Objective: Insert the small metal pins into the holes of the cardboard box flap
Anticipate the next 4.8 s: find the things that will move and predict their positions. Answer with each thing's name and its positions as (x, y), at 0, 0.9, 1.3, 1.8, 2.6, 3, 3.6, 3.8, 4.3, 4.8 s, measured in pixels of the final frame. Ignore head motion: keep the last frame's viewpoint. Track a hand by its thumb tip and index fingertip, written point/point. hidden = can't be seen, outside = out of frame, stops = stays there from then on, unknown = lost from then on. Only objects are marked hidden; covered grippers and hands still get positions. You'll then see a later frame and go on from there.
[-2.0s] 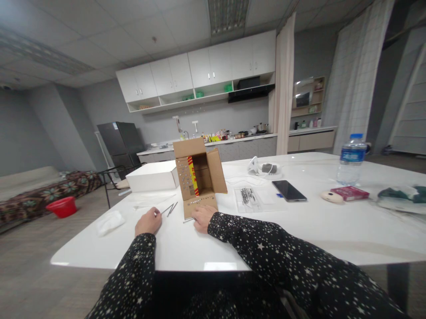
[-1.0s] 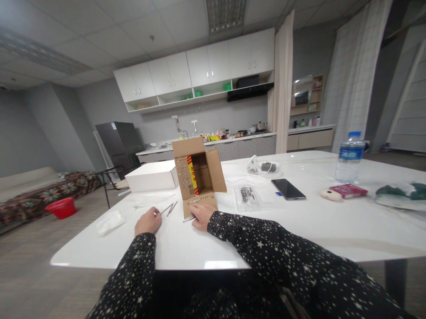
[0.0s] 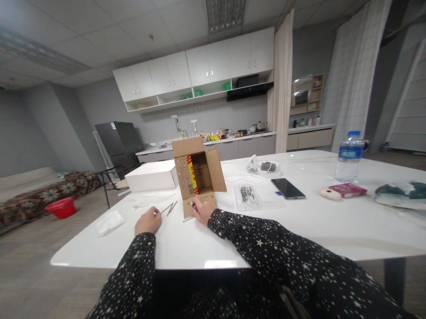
small metal pin: (194, 205) (197, 197) (197, 196) (197, 197) (197, 197) (197, 196) hidden hidden hidden hidden
right hand: (194, 209)/(194, 205) (199, 201)/(198, 198) (199, 199)/(199, 197) (198, 200)/(198, 198) (201, 200)/(198, 198) stops

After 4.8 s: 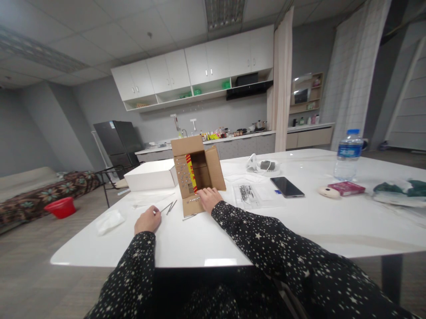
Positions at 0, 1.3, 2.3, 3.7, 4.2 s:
right hand: (202, 198)/(197, 194) (200, 199)/(198, 197) (200, 202)/(198, 198) (192, 222)/(190, 220) (194, 222)/(193, 220)

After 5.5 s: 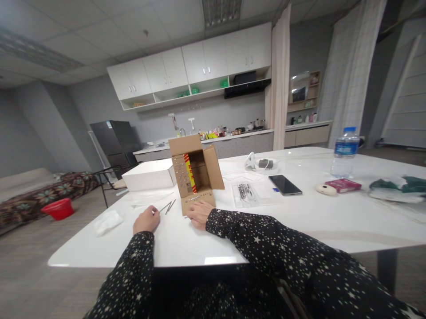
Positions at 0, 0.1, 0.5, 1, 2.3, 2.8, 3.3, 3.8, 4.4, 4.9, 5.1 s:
small metal pin: (187, 216) (187, 216) (188, 215) (191, 206) (196, 197) (197, 195) (198, 194) hidden hidden hidden hidden
right hand: (192, 220)/(192, 220) (192, 219)/(191, 219) (193, 218)/(190, 215) (193, 209)/(191, 207) (197, 200)/(197, 196) (198, 198)/(197, 195) stops

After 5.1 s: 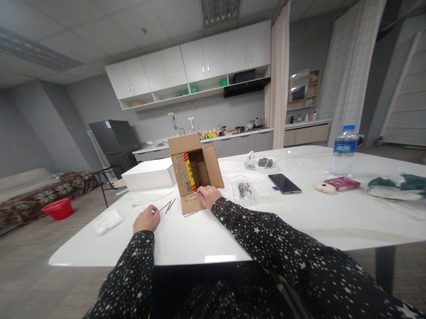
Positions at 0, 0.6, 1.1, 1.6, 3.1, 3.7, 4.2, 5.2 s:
small metal pin: (190, 215) (190, 215) (190, 215) (190, 215) (190, 215) (190, 215) (191, 214) (197, 197)
right hand: (199, 194)/(199, 193) (201, 194)/(198, 191) (202, 193)/(199, 192) (201, 197)/(201, 196) (194, 220)/(192, 218) (193, 219)/(193, 218) (193, 219)/(193, 216) (198, 200)/(197, 197)

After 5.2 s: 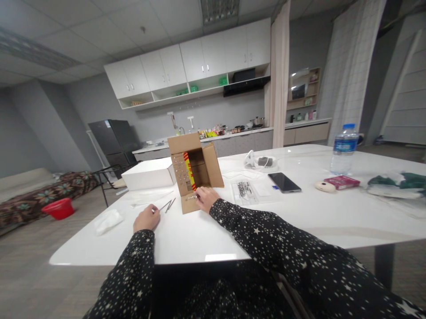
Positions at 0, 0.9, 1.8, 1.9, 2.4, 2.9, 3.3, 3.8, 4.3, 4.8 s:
right hand: (198, 199)/(197, 197) (199, 195)/(197, 194) (199, 195)/(199, 193) (200, 194)/(199, 193) (201, 193)/(200, 192) stops

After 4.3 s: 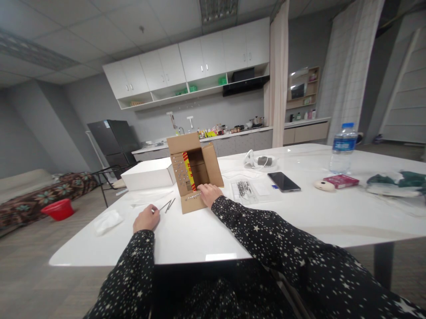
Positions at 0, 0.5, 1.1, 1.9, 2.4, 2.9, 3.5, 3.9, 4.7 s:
left hand: (157, 213)/(157, 213) (157, 212)/(158, 213) (157, 213)/(157, 213) (157, 213)/(157, 213) (157, 212)/(158, 212) (158, 211)/(159, 210) (172, 209)/(174, 207) (181, 200)/(182, 197) (188, 201)/(189, 198)
right hand: (203, 192)/(199, 190) (203, 194)/(200, 192) (203, 194)/(201, 192) (200, 200)/(198, 199) (194, 215)/(191, 215) stops

